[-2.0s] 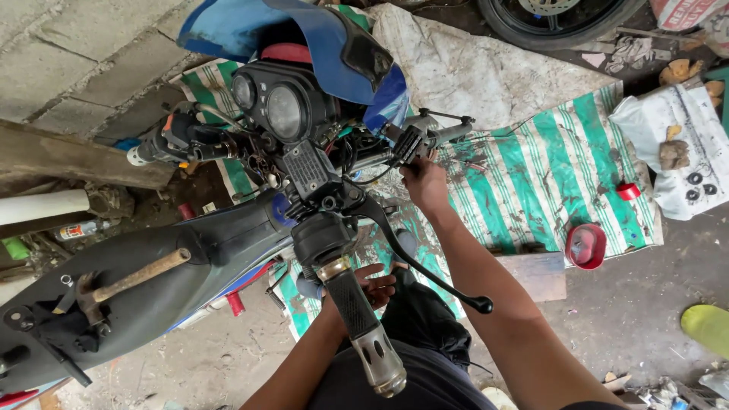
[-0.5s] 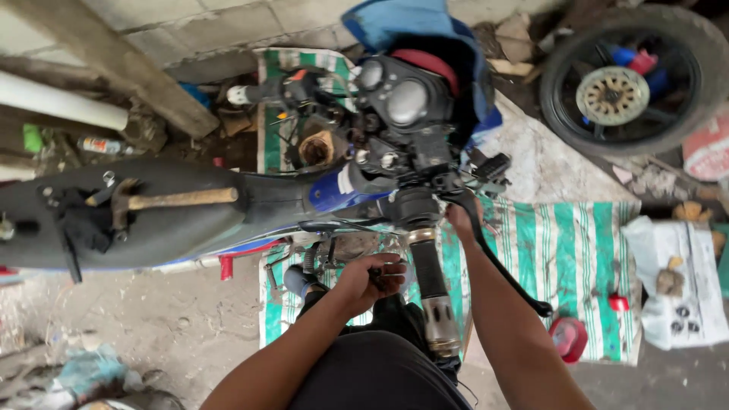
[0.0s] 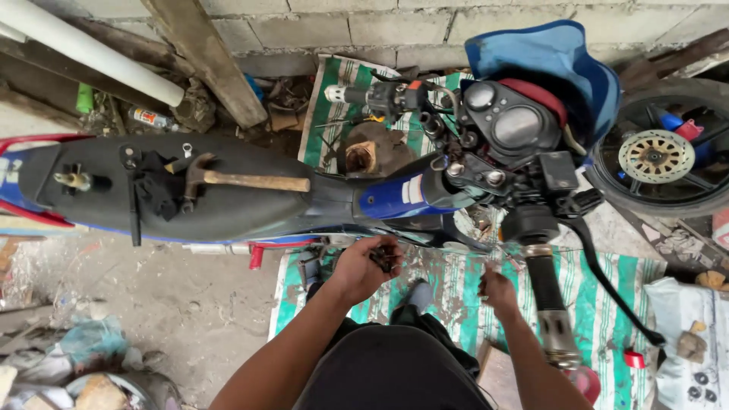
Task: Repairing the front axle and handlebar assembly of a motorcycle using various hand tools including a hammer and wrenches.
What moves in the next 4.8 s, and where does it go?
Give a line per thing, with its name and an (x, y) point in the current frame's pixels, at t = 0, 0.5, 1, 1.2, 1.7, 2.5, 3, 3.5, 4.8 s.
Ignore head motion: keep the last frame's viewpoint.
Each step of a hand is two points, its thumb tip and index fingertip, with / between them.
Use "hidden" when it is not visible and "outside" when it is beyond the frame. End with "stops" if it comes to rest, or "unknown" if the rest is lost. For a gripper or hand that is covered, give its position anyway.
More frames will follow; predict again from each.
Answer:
handful of small dark metal sockets: (383, 257) (344, 244) (318, 228) (323, 234) (261, 239) (244, 236) (244, 232) (251, 228) hidden
left hand: (377, 234)/(395, 243) (354, 212)/(369, 237) (343, 198)/(364, 218) (344, 204)/(362, 221) (280, 215)/(293, 236) (263, 214)/(275, 232) (262, 209)/(274, 225) (260, 218)/(268, 218) (115, 212)/(120, 206)
right hand: (486, 260)/(480, 279) (367, 251)/(368, 239) (321, 225)/(326, 214) (327, 226)/(335, 219) (430, 161)/(438, 157) (441, 161)/(439, 152) (441, 159)/(429, 152) (441, 157)/(431, 153) (452, 150)/(440, 147)

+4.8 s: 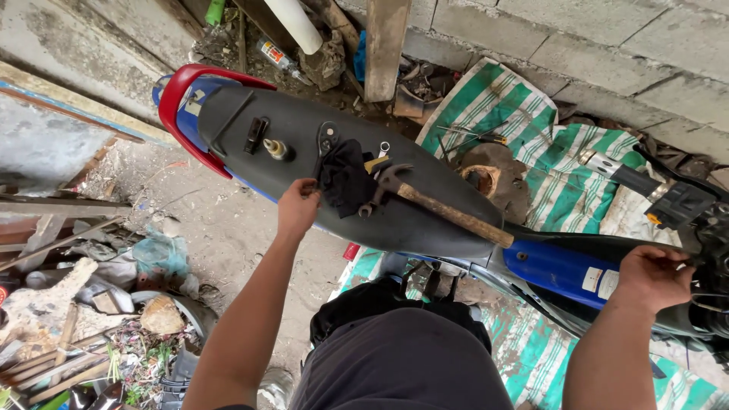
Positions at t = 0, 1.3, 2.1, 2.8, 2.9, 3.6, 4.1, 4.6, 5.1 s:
left hand: (316, 190)/(315, 182) (382, 208)/(382, 191) outside outside outside outside outside outside outside
right hand: (695, 265)/(686, 257) (654, 275)/(638, 271) outside outside outside outside outside outside outside

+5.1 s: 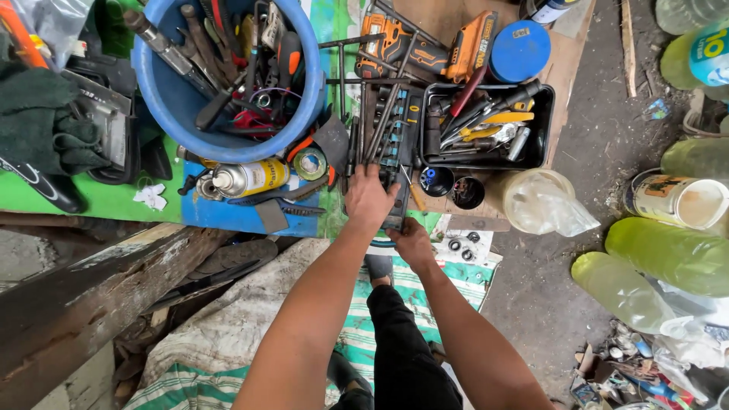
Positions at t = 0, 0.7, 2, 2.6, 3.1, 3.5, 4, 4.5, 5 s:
black and teal socket rail: (394, 157) (395, 164) (416, 221) (396, 270) (401, 283) (379, 344) (359, 347) (379, 347) (399, 331)
black impact socket: hidden hidden (393, 225) (379, 282) (364, 347) (350, 347) (334, 348) (253, 370) outside
small black impact socket: hidden hidden (394, 239) (380, 284) (366, 331) (352, 376) (336, 382) (346, 379) (387, 382)
left hand: (396, 185)/(375, 170) (378, 177)/(365, 156) (365, 201)/(373, 212) (386, 352)/(367, 324) (382, 374)/(363, 343) (342, 347)/(351, 347) (320, 340)/(334, 336) (234, 379)/(260, 360) outside
right hand: (387, 230)/(398, 230) (386, 230)/(405, 224) (423, 300)/(421, 267) (422, 303)/(382, 255) (403, 305)/(393, 280) (394, 319)/(396, 309) (370, 317)/(373, 310) (396, 322)/(391, 304) (416, 313)/(404, 307)

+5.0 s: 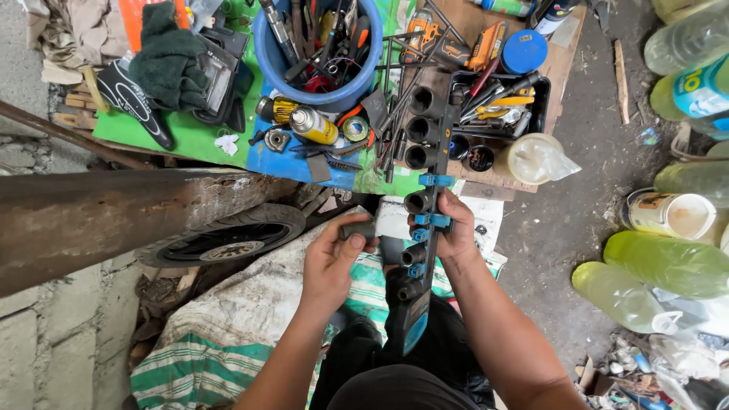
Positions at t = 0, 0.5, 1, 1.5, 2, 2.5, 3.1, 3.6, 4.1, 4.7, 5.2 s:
black and teal socket rail: (426, 211) (390, 268) outside outside outside outside outside outside outside outside outside
black impact socket: (359, 230) (295, 362) outside hidden hidden hidden outside outside outside outside hidden
small black impact socket: (412, 255) (390, 315) outside outside outside outside outside outside outside outside outside
left hand: (359, 238)/(363, 219) (300, 358)/(285, 347) outside outside outside outside outside outside outside outside outside
right hand: (439, 198)/(430, 197) (397, 253)/(383, 255) outside outside outside outside outside outside outside outside outside

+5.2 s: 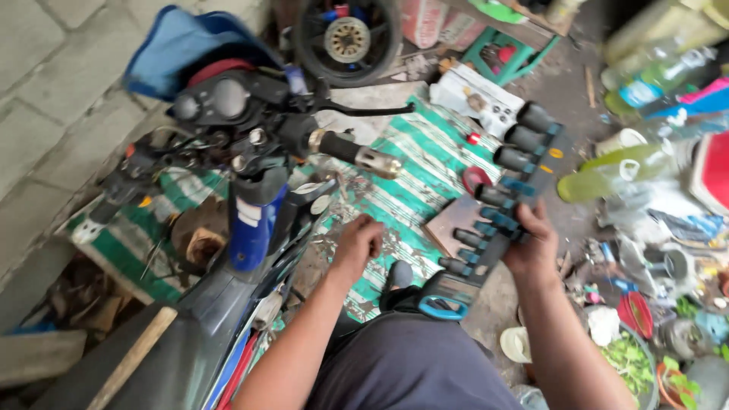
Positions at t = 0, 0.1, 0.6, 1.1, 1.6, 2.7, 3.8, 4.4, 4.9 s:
black and teal socket rail: (501, 216) (492, 217) (479, 234) (498, 237) (511, 244) (503, 244) (504, 235) (528, 220) (534, 209)
black impact socket: hidden hidden hidden hidden hidden hidden (421, 239) (471, 215) (484, 181)
small black impact socket: (467, 237) (455, 241) (431, 264) (289, 197) (282, 170) (285, 170) (419, 218) (462, 194) (465, 185)
left hand: (385, 223)/(380, 231) (426, 237)/(420, 239) (444, 268)/(436, 268) (304, 192)/(304, 194) (300, 159)/(289, 185) (300, 161)/(298, 176) (415, 214)/(429, 224) (457, 187)/(470, 200) (490, 196)/(478, 202)
right hand: (519, 201)/(523, 191) (514, 205)/(518, 190) (500, 227)/(495, 214) (514, 234)/(520, 240) (528, 241)/(532, 236) (522, 240)/(529, 246) (529, 223)/(531, 210) (556, 207)/(554, 201) (558, 198)/(556, 191)

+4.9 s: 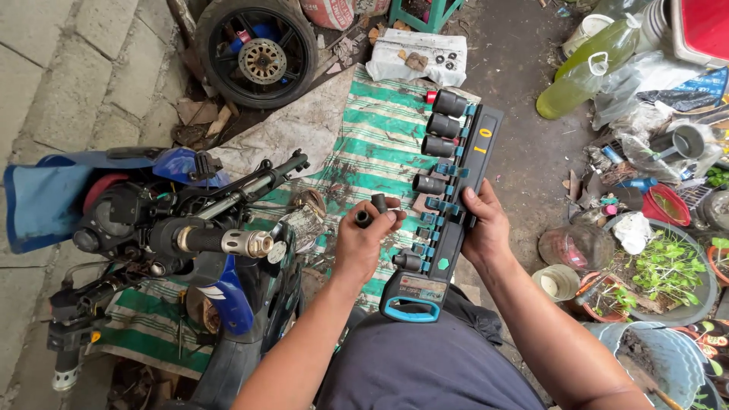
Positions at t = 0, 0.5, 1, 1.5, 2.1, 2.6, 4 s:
black and teal socket rail: (449, 205) (448, 195) (458, 189) (453, 193) (455, 202) (442, 220) (459, 215)
black impact socket: (379, 204) (399, 198) (422, 204) (418, 203) (433, 204) (421, 225) (436, 218)
small black impact socket: (362, 216) (371, 201) (393, 196) (396, 191) (279, 223) (200, 244) hidden
left hand: (393, 216)/(380, 229) (415, 203)/(386, 201) (439, 214)/(399, 201) (438, 221)/(402, 201) (282, 251)/(289, 260) (212, 241)/(219, 247) (221, 238)/(222, 247)
right hand: (466, 186)/(465, 177) (468, 176)/(464, 163) (475, 173)/(474, 161) (466, 174)/(467, 165) (468, 184)/(480, 176) (457, 210)/(463, 209) (471, 206)/(477, 195)

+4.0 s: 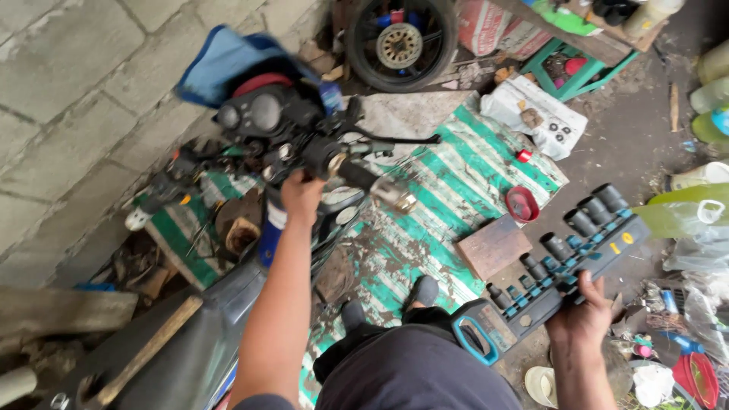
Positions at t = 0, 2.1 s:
black and teal socket rail: (558, 276) outside
right hand: (578, 274)/(588, 267) outside

